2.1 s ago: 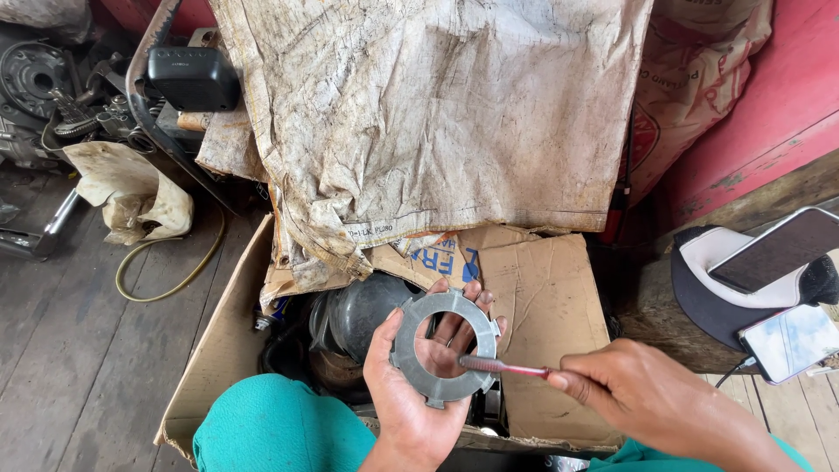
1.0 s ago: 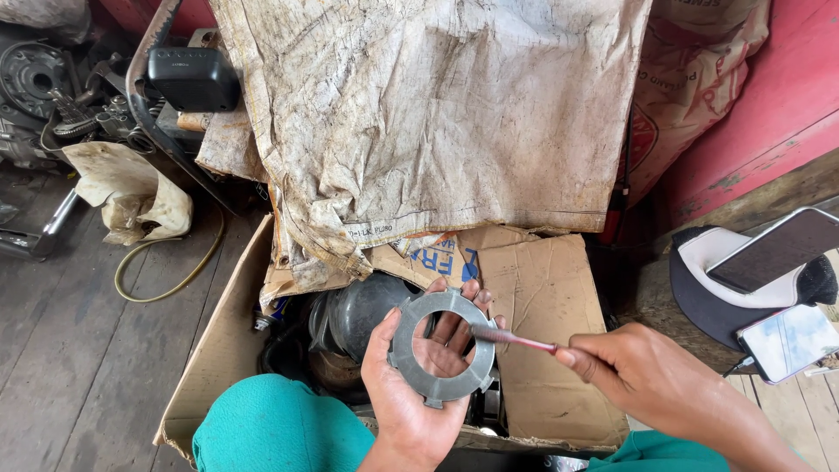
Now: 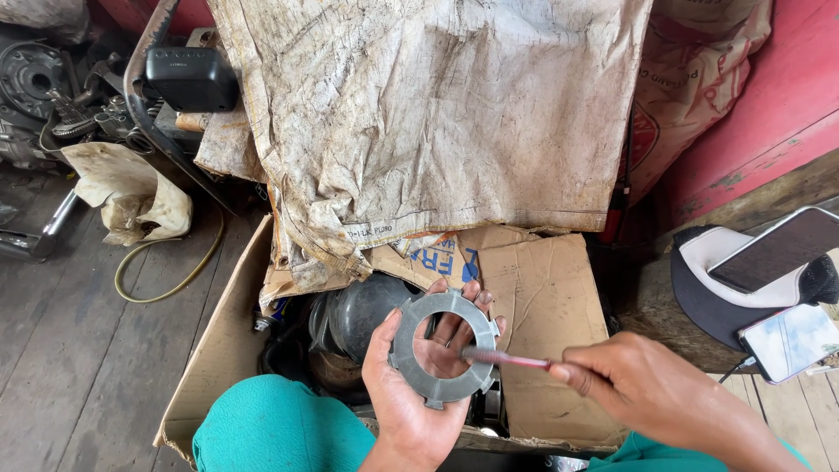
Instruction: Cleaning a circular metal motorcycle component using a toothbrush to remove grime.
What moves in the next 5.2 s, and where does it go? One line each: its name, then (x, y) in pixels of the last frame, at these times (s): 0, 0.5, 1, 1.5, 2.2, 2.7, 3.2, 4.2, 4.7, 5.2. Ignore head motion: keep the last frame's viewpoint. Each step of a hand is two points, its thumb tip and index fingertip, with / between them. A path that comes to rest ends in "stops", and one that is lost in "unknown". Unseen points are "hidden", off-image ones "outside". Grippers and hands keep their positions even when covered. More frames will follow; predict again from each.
red toothbrush: (524, 362) (530, 344) (522, 366) (518, 371) (519, 371) (527, 350) (517, 384) (525, 358) (517, 378) (528, 348)
right hand: (554, 373)/(598, 391) (557, 365)/(595, 385) (551, 378)/(596, 397) (550, 380)/(594, 398) (550, 381)/(593, 398) (554, 371)/(593, 389) (548, 390)/(594, 407) (553, 375)/(596, 396) (547, 387)/(590, 403) (554, 367)/(597, 387)

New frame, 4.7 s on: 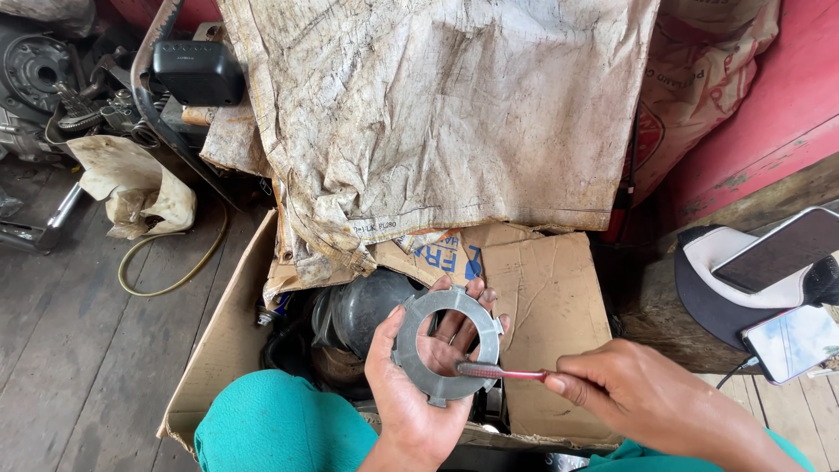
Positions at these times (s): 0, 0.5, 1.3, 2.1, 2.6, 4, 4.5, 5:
red toothbrush: (519, 374) (531, 344) (527, 355) (519, 375) (521, 367) (522, 364) (513, 386) (521, 363)
right hand: (549, 383)/(593, 400) (557, 364)/(599, 383) (554, 372)/(599, 390) (549, 384)/(592, 403) (551, 378)/(594, 395) (550, 381)/(595, 401) (544, 394)/(586, 411) (551, 377)/(594, 396)

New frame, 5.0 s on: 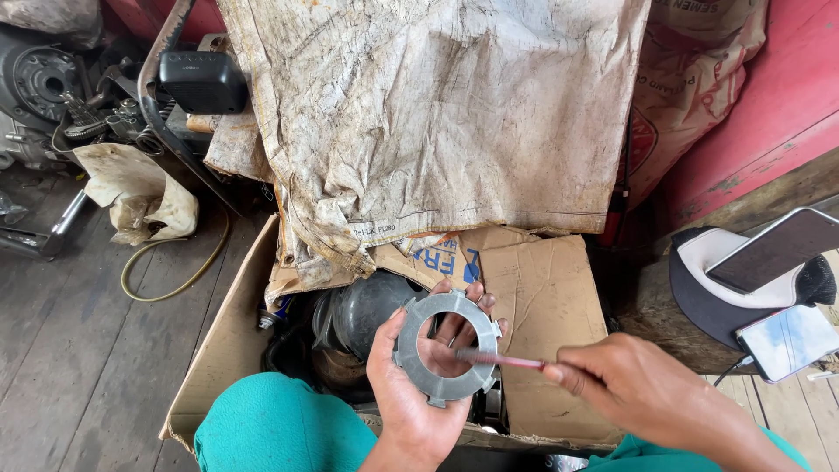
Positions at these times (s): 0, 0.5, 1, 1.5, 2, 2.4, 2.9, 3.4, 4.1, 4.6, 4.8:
red toothbrush: (518, 362) (516, 372) (518, 369) (524, 348) (512, 377) (511, 377) (505, 383) (520, 348) (507, 383) (511, 358) (503, 378)
right hand: (547, 375)/(590, 393) (544, 384)/(587, 403) (549, 382)/(590, 399) (550, 369)/(594, 389) (541, 387)/(585, 407) (539, 386)/(583, 405) (536, 390)/(580, 407) (546, 367)/(590, 387) (537, 392)/(582, 409) (536, 381)/(578, 400) (532, 389)/(574, 408)

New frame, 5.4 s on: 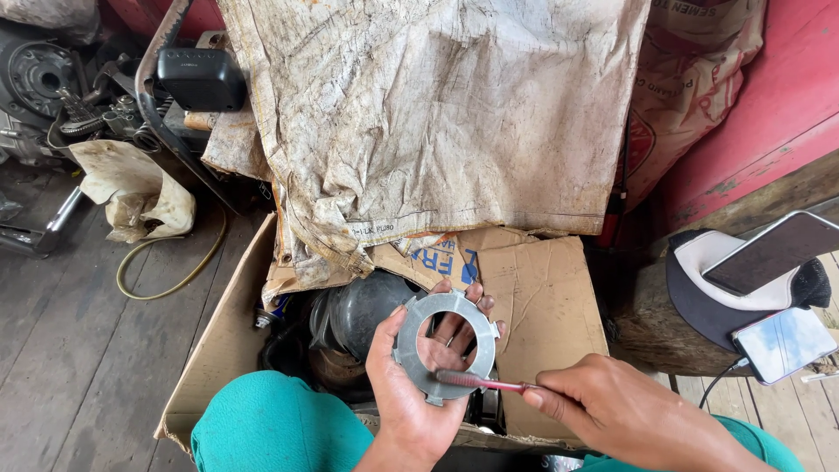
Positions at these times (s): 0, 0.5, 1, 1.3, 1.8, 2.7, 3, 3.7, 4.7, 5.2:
red toothbrush: (499, 385) (505, 370) (518, 338) (506, 368) (517, 342) (513, 351) (518, 341) (508, 374) (508, 387) (520, 340)
right hand: (529, 395)/(574, 415) (534, 383)/(576, 401) (543, 362)/(585, 381) (535, 379)/(576, 397) (541, 364)/(583, 383) (536, 373)/(581, 395) (542, 363)/(588, 383) (535, 384)/(577, 403) (536, 393)/(587, 409) (542, 364)/(583, 385)

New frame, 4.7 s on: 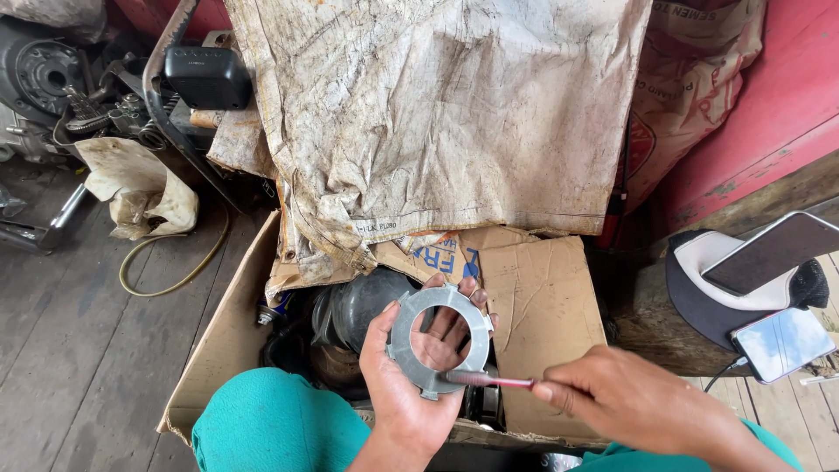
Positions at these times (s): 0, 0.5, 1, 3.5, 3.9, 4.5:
circular metal clutch plate: (439, 340) (434, 341) (437, 342) (333, 414) (357, 408) (426, 371)
red toothbrush: (507, 382) (519, 335) (506, 382) hidden (516, 380) (526, 427)
left hand: (396, 304)/(437, 286) (389, 307)/(431, 282) (393, 308)/(435, 287) (279, 397)/(309, 357) (308, 385)/(345, 345) (376, 340)/(427, 310)
right hand: (535, 387)/(586, 404) (541, 359)/(582, 380) (533, 392)/(578, 412) unknown

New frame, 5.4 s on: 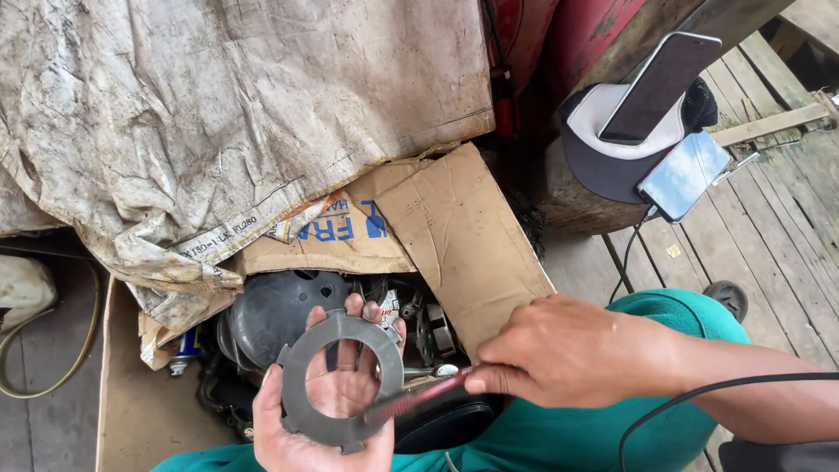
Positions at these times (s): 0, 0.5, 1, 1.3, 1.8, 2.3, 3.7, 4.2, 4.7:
circular metal clutch plate: (342, 380) (334, 381) (330, 381) stops
red toothbrush: (435, 389) (427, 332) (430, 370) (432, 365) (426, 329) (428, 363) (423, 332) (419, 355) (423, 344)
left hand: (277, 368)/(321, 316) (264, 375)/(315, 314) (258, 377)/(308, 314) stops
right hand: (472, 379)/(523, 371) (458, 343)/(514, 342) (456, 356)/(512, 347) (461, 318)/(511, 316) (455, 337)/(507, 332) (453, 352)/(507, 340) (448, 336)/(499, 329) (447, 353)/(499, 345) (448, 342)/(493, 335)

